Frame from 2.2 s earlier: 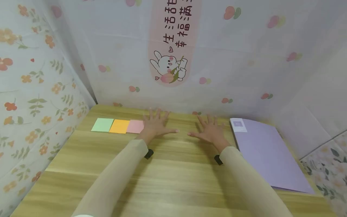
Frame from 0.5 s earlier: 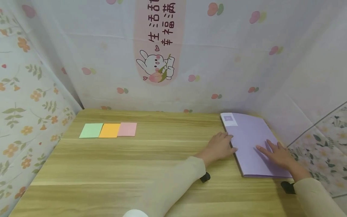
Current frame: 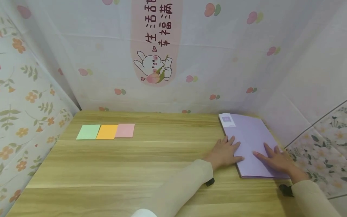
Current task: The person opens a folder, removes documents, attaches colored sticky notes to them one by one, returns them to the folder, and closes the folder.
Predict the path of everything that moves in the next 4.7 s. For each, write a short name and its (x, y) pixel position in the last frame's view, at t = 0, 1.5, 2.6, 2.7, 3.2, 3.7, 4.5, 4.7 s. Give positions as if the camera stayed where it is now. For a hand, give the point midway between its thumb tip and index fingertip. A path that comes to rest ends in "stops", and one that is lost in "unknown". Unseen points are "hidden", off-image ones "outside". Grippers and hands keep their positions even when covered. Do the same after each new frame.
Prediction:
purple folder: (251, 143) (233, 148) (196, 147) (193, 147) (191, 146) (192, 145) (198, 141) (192, 140)
left hand: (245, 150) (222, 156) (183, 152) (180, 152) (179, 154) (193, 169) (188, 159) (180, 157)
right hand: (265, 148) (243, 157) (204, 159) (201, 159) (198, 159) (205, 150) (210, 156) (205, 164)

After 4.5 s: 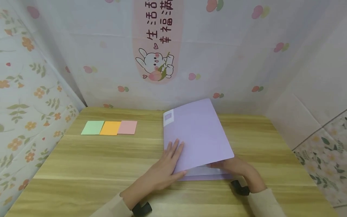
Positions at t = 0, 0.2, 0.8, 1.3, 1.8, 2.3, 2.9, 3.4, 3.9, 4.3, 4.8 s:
purple folder: (197, 140) (192, 139) (180, 144) (173, 144) (168, 142) (169, 145) (189, 146) (192, 145) (187, 146) (191, 146) (188, 147)
stack of printed white documents: (205, 171) (205, 171) (205, 171) (205, 171) (205, 171) (197, 146) (217, 145) (221, 144) (216, 145) (220, 145) (217, 145)
left hand: (187, 157) (179, 155) (159, 152) (150, 145) (145, 146) (129, 155) (147, 165) (150, 168) (142, 156) (152, 153) (147, 153)
right hand: (211, 156) (205, 164) (205, 163) (205, 164) (205, 164) (210, 167) (230, 162) (233, 161) (229, 161) (233, 160) (230, 161)

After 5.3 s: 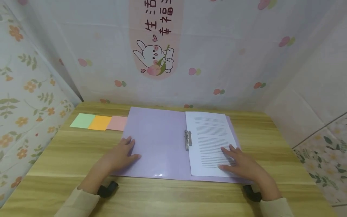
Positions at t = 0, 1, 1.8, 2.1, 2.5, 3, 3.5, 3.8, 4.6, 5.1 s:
left hand: (138, 150) (153, 150) (187, 156) unknown

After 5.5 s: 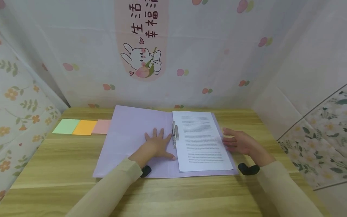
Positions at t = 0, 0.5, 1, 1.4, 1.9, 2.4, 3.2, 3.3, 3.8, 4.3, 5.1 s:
purple folder: (168, 142) (168, 142) (168, 142) (168, 142) (168, 142) (168, 142) (168, 142) (168, 142) (168, 142) (168, 142) (178, 144)
stack of printed white documents: (199, 140) (201, 140) (204, 141) (207, 138) (212, 137) (213, 135) (215, 131) (213, 131) (204, 133) (179, 127) (144, 121)
right hand: (225, 132) (226, 131) (225, 138) (229, 137) (235, 139) (236, 138) (239, 133) (237, 133) (228, 135) (214, 145) (168, 172)

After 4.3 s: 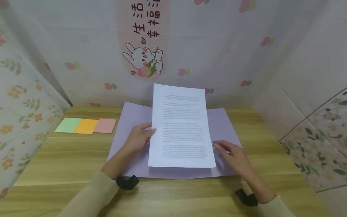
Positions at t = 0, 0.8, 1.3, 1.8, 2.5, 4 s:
purple folder: (176, 143) (180, 144) (191, 144) (212, 142) (229, 137) (255, 130)
stack of printed white documents: (181, 127) (145, 120) (145, 123) (147, 130) (153, 140) (158, 146)
left hand: (157, 128) (121, 123) (121, 125) (125, 132) (130, 140) (137, 143)
right hand: (215, 145) (169, 171) (185, 171) (207, 170) (227, 163) (247, 150)

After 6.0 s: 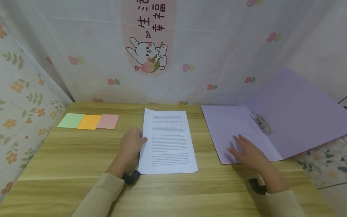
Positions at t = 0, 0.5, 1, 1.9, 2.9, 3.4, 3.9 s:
pink sticky note pad: (108, 122) (108, 122) (108, 122) (112, 120) (114, 121) (116, 122) (119, 123)
left hand: (145, 139) (148, 140) (147, 141) (113, 120) (114, 123) (115, 123) (117, 122)
right hand: (233, 143) (189, 148) unknown

